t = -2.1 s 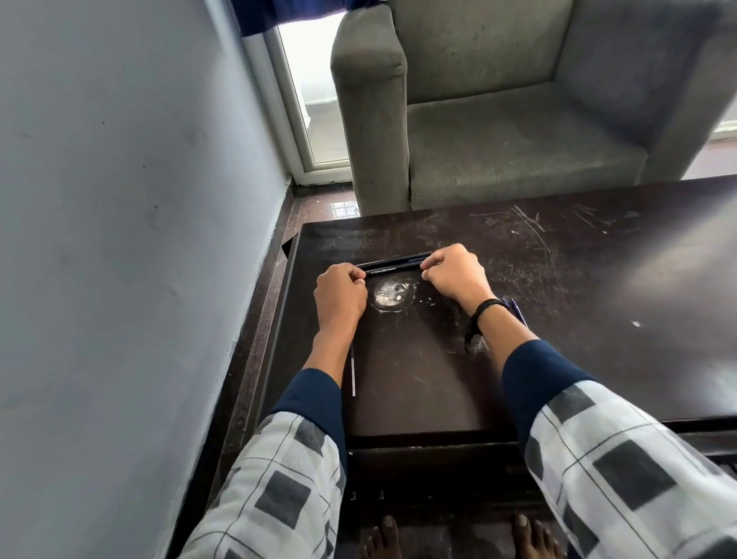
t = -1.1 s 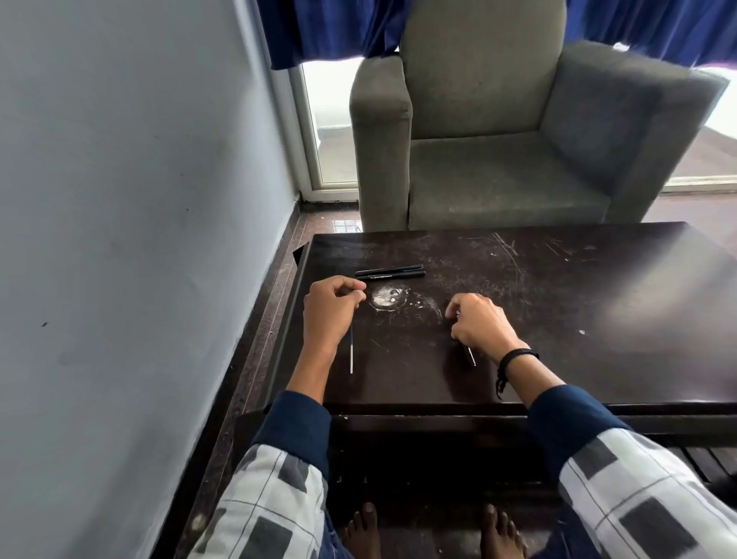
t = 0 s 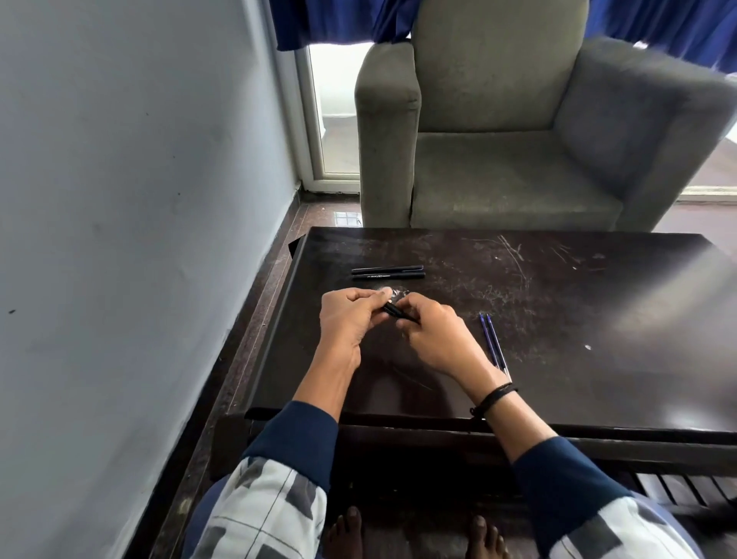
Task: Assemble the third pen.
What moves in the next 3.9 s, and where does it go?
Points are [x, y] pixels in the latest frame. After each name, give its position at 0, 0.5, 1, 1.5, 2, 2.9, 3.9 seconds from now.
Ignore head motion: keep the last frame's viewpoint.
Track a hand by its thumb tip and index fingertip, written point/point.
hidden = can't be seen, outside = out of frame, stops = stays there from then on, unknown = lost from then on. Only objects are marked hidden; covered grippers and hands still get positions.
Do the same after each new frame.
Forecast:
black pen barrel: [409, 318] [411, 308] [412, 312] [430, 309] [452, 341] [430, 330] [412, 341]
black pen cap: [391, 309] [398, 302] [394, 302] [353, 296] hidden hidden hidden
blue and black pen grip section: hidden hidden hidden [417, 299] [434, 288] [451, 284] [429, 293]
left hand: [388, 293]/[385, 299] [395, 289]/[393, 295] [388, 287]/[390, 296] [369, 295]/[370, 297] [390, 338]/[379, 321] [442, 320]/[434, 326] [432, 320]/[427, 316]
right hand: [400, 321]/[394, 312] [409, 309]/[414, 316] [404, 306]/[416, 321] [422, 308]/[423, 311] [431, 296]/[428, 306] [443, 280]/[437, 290] [426, 295]/[423, 297]

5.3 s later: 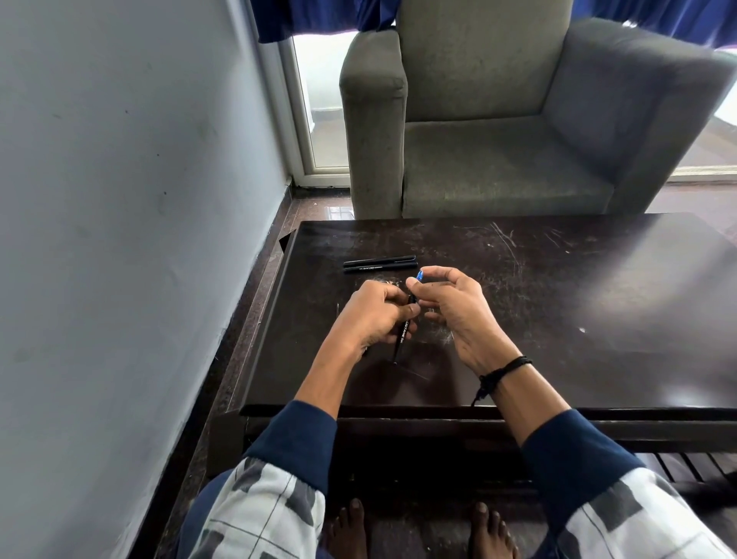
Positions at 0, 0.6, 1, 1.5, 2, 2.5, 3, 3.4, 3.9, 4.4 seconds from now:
right hand: [408, 282]/[418, 272] [416, 292]/[422, 273] [414, 293]/[421, 277] [411, 291]/[418, 273] [407, 285]/[419, 270] [408, 291]/[420, 274] [412, 297]/[420, 276] [407, 294]/[419, 277] [419, 298]/[421, 277] [418, 292]/[422, 276]

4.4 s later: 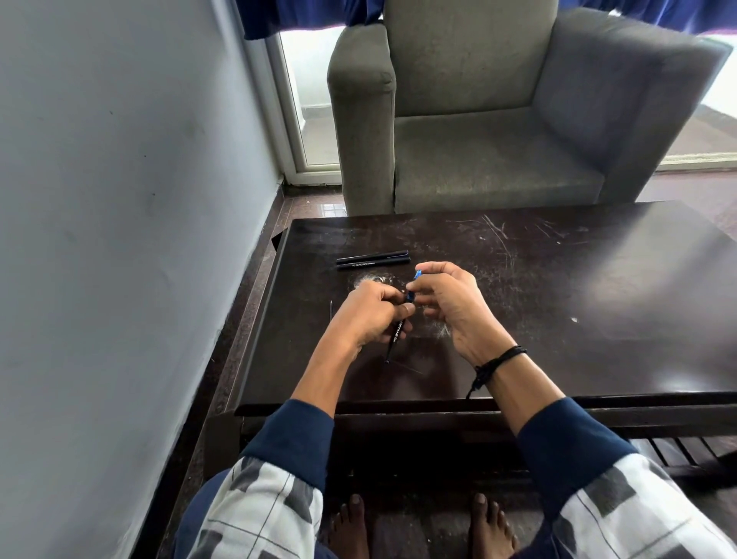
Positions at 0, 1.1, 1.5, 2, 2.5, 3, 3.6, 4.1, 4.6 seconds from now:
blue and black pen grip section: [415, 281] [419, 282] [420, 281] [446, 265] [445, 273] [420, 332] [422, 344] stops
blue ink refill: hidden hidden hidden [425, 291] [412, 285] [396, 274] [398, 278] [411, 283] [423, 271]
left hand: [410, 308]/[413, 308] [410, 309]/[416, 310] [412, 308]/[415, 309] [417, 319]/[414, 318] [405, 308]/[414, 300] [393, 295]/[400, 284] [392, 299]/[401, 289] [405, 305]/[415, 291] [408, 306]/[417, 299]
right hand: [410, 287]/[414, 271] [409, 292]/[413, 272] [413, 293]/[416, 271] [439, 267]/[454, 249] [435, 270]/[454, 253] [421, 341]/[419, 317] [417, 289]/[418, 291] [409, 286]/[412, 289] [416, 270]/[420, 279]

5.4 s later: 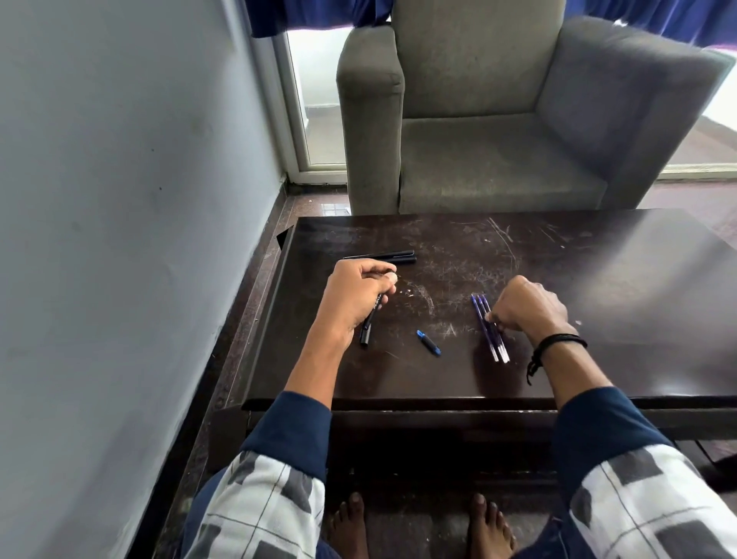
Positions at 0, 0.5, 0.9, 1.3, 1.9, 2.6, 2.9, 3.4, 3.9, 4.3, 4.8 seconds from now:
black pen barrel: [373, 307] [334, 288] [313, 293] [299, 295] [321, 308] [314, 310] [316, 308] [313, 311] [316, 314] [321, 304] hidden
black ink refill: [342, 307] [342, 307] [342, 307] [330, 337] [383, 259] [382, 266] [384, 264] [371, 272] [354, 285] [360, 278] [358, 291]
left hand: [388, 279]/[396, 274] [346, 258]/[353, 251] [325, 264]/[330, 256] [313, 266]/[318, 261] [344, 288]/[357, 278] [342, 296]/[351, 285] [346, 295]/[352, 283] [340, 296]/[347, 290] [351, 302]/[352, 288] [345, 298]/[347, 287] [345, 307]/[351, 294]
right hand: [494, 321]/[505, 315] [472, 298]/[471, 297] [357, 327]/[346, 324] [336, 346]/[327, 352] [377, 279]/[367, 272] [371, 280]/[363, 275] [367, 280]/[361, 275] [394, 274]/[374, 264] [370, 291]/[339, 261] [378, 281]/[359, 259] [378, 290]/[354, 273]

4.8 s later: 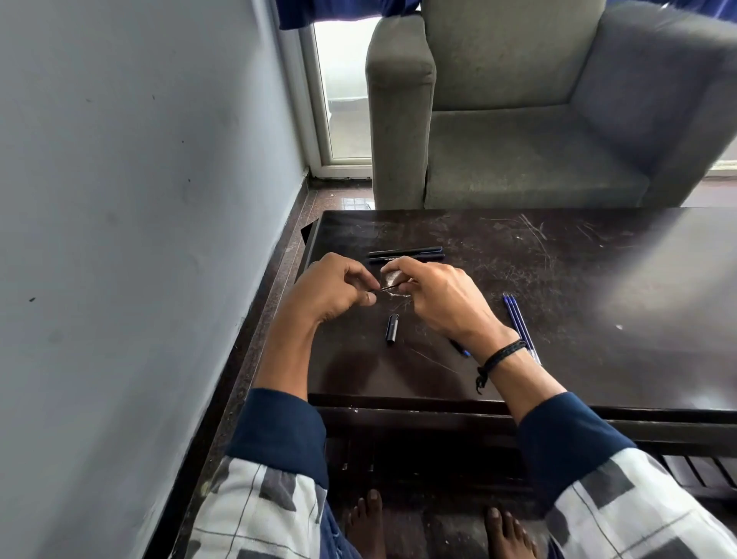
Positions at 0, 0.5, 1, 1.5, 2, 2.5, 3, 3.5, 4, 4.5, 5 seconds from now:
left hand: [374, 304]/[381, 290] [372, 298]/[379, 290] [370, 288]/[378, 285] [372, 289]/[379, 286] [376, 290]/[382, 288] [377, 296]/[382, 290] [379, 296]/[384, 289] [382, 296]/[386, 292] [380, 292]/[385, 287] [377, 287]/[386, 286] [371, 294]/[379, 291]
right hand: [408, 287]/[384, 268] [399, 289]/[390, 266] [395, 289]/[393, 268] [397, 285]/[396, 284] [397, 285]/[397, 284] [395, 285]/[396, 285] [396, 287]/[395, 286] [395, 287]/[393, 285] [390, 289]/[389, 286] [398, 280]/[397, 278] [412, 284]/[416, 267]

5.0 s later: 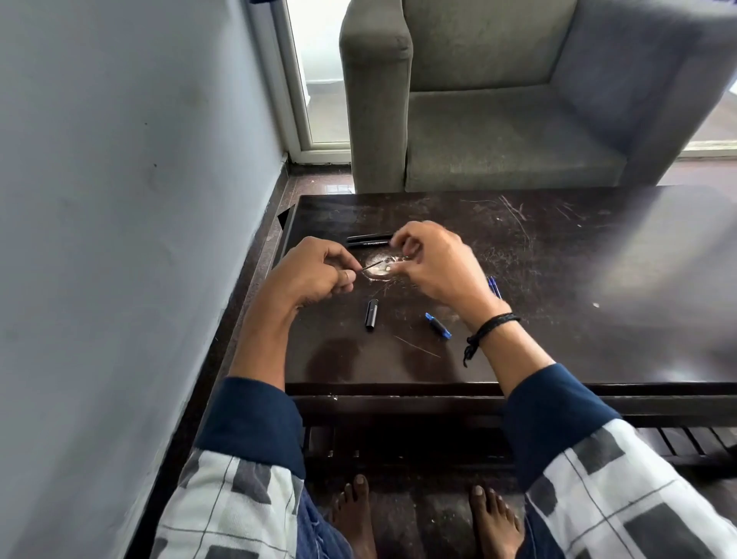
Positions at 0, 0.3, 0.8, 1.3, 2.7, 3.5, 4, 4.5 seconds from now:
blue and black pen grip section: [438, 325] [439, 326] [418, 282] [403, 252] [399, 255] [380, 263] stops
left hand: [347, 278]/[355, 275] [349, 279]/[356, 275] [354, 282]/[362, 276] [355, 281]/[363, 275] [357, 276]/[364, 273] [359, 280]/[361, 270] [367, 285]/[370, 273] [367, 282]/[368, 268]
right hand: [389, 268]/[393, 250] [427, 316]/[436, 301] [419, 270]/[418, 274] [414, 245]/[412, 246] [409, 245]/[408, 245] [390, 255]/[391, 256] [387, 255]/[393, 260] [382, 245]/[395, 266]

